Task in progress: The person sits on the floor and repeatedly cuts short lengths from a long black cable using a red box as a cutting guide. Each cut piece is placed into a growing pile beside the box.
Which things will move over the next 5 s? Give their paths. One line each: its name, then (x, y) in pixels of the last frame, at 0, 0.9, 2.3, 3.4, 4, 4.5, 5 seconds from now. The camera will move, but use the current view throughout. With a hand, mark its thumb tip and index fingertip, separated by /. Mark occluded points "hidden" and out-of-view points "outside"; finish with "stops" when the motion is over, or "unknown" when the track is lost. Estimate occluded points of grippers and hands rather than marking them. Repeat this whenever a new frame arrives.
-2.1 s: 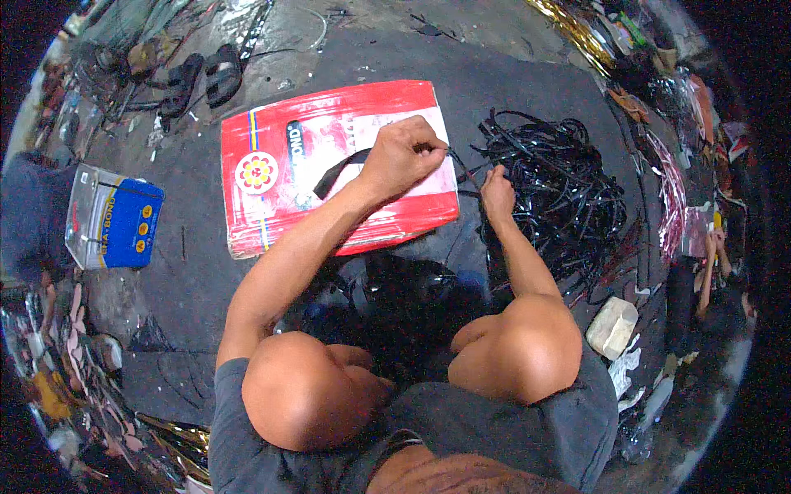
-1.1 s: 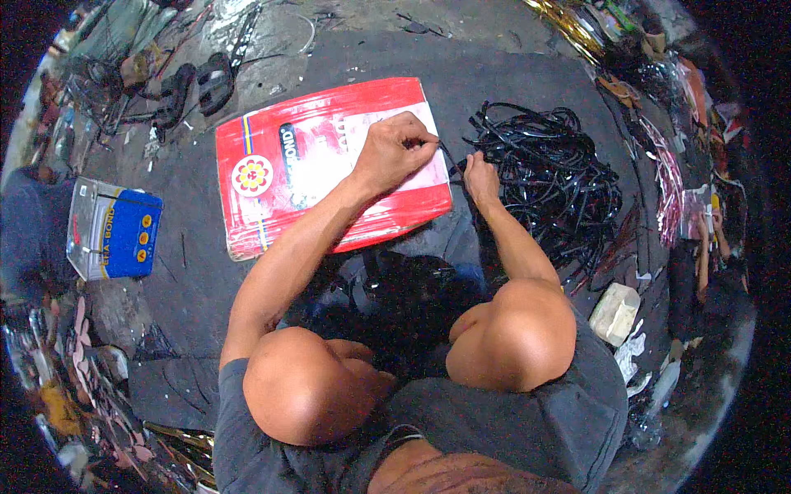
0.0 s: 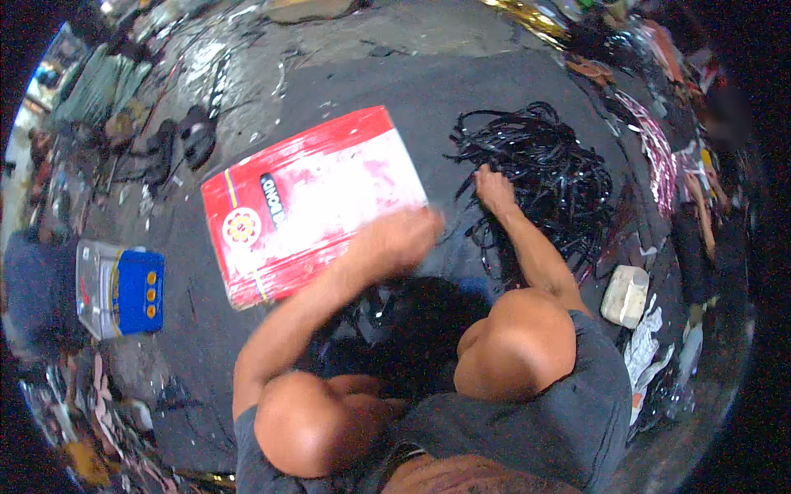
black strip: hidden (380, 283) (296, 233) (306, 218) (301, 215) (304, 208) (310, 210)
left hand: (423, 244)/(434, 225) (357, 294)/(359, 285) (185, 267)/(182, 269) (385, 192)/(380, 181) (383, 188)/(379, 179) (379, 181)/(375, 179) (395, 176)/(391, 174)
right hand: (478, 175)/(486, 174) (412, 287)/(408, 279) (395, 205)/(402, 209) (397, 187)/(394, 176) (398, 185)/(396, 172) (393, 173)/(398, 165) (405, 161)/(412, 172)

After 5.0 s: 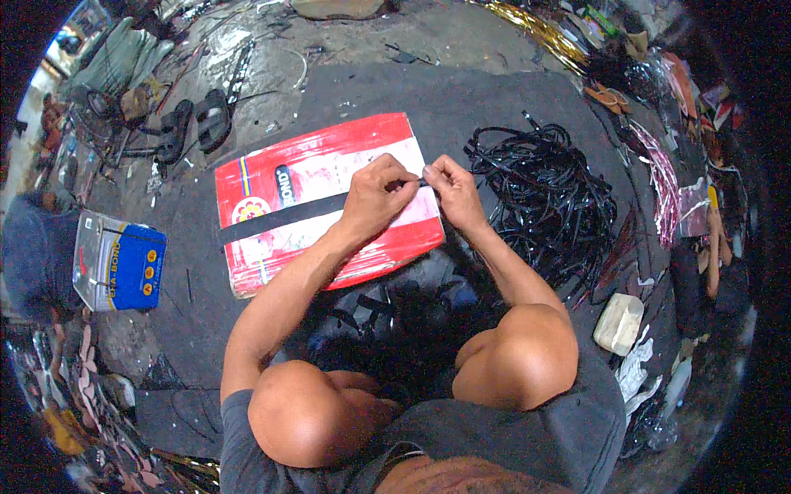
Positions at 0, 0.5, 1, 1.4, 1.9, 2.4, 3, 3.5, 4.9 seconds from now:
black strip: (326, 205) (330, 205) (428, 179) (426, 182) (446, 209) (450, 211) hidden hidden hidden
black strip: hidden hidden hidden hidden hidden hidden (412, 319) (333, 278) (313, 214)
left hand: (414, 183)/(411, 180) (418, 183)/(416, 181) (417, 182)/(416, 180) (418, 184)/(417, 181) (421, 182)/(422, 177) (418, 214)/(438, 194) (407, 330)/(405, 323) (191, 255)/(178, 244) (243, 207)/(232, 208)
right hand: (425, 170)/(431, 181) (426, 145)/(434, 148) (479, 189)/(488, 190) (426, 143)/(428, 150) (451, 186)/(456, 192) (467, 192)/(473, 194) (454, 231)/(452, 217) (413, 307)/(410, 289) (371, 254)/(365, 247)

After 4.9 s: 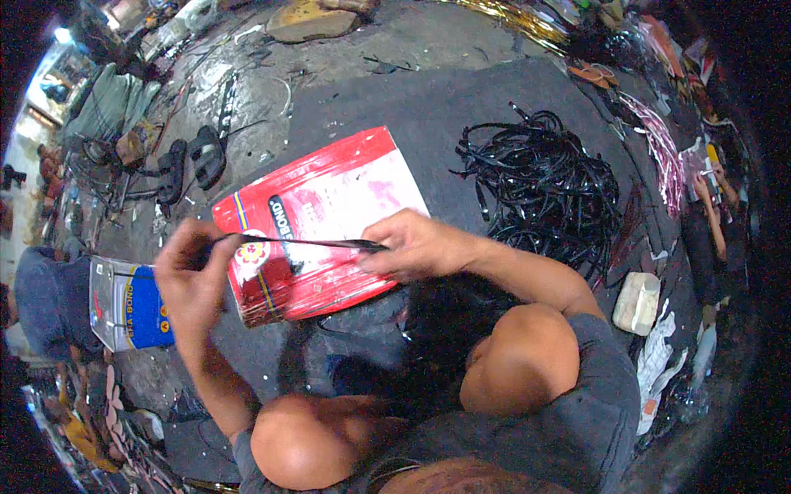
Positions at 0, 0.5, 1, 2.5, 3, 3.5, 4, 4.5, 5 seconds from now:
black strip: (303, 242) (289, 240) (316, 251) (311, 234) (313, 230) (313, 230) (318, 230) (326, 224) (329, 226)
left hand: (237, 244)/(227, 246) (210, 260)/(209, 273) (247, 265)/(247, 266) (391, 200)/(387, 190) (391, 201)/(387, 192) (386, 195)/(383, 196) (400, 192)/(396, 191) (407, 191)/(407, 187) (406, 190)/(406, 187)
right hand: (364, 273)/(359, 267) (393, 236)/(383, 191) (389, 240)/(395, 241) (403, 197)/(400, 184) (406, 198)/(402, 186) (398, 187)/(409, 177) (407, 177)/(417, 185) (407, 150)/(418, 155) (430, 164)/(435, 167)

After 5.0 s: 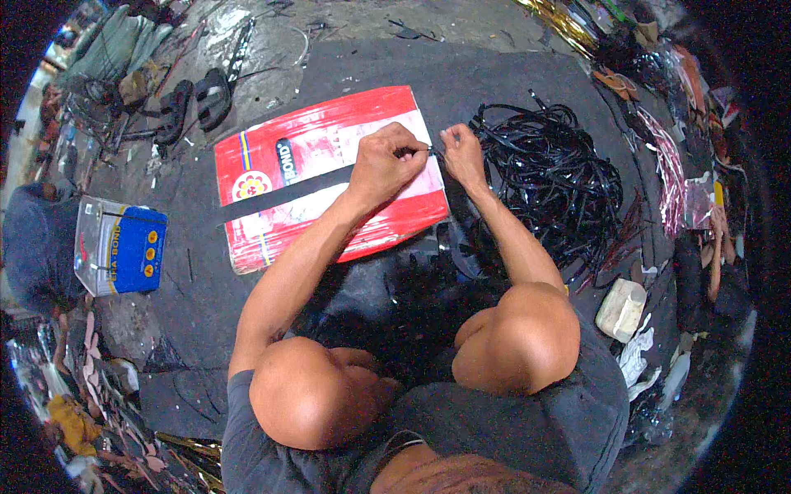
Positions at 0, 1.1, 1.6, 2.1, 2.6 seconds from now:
black strip: (336, 177) (464, 184) (475, 181) hidden hidden
left hand: (425, 151)/(425, 148) (430, 153)/(430, 150) (423, 171)/(439, 159) (416, 167)/(433, 158) (442, 222)/(450, 184)
right hand: (448, 132)/(452, 136) (466, 155)/(470, 159) (482, 160)/(489, 161) (543, 160)/(552, 165) (460, 256)/(460, 251)

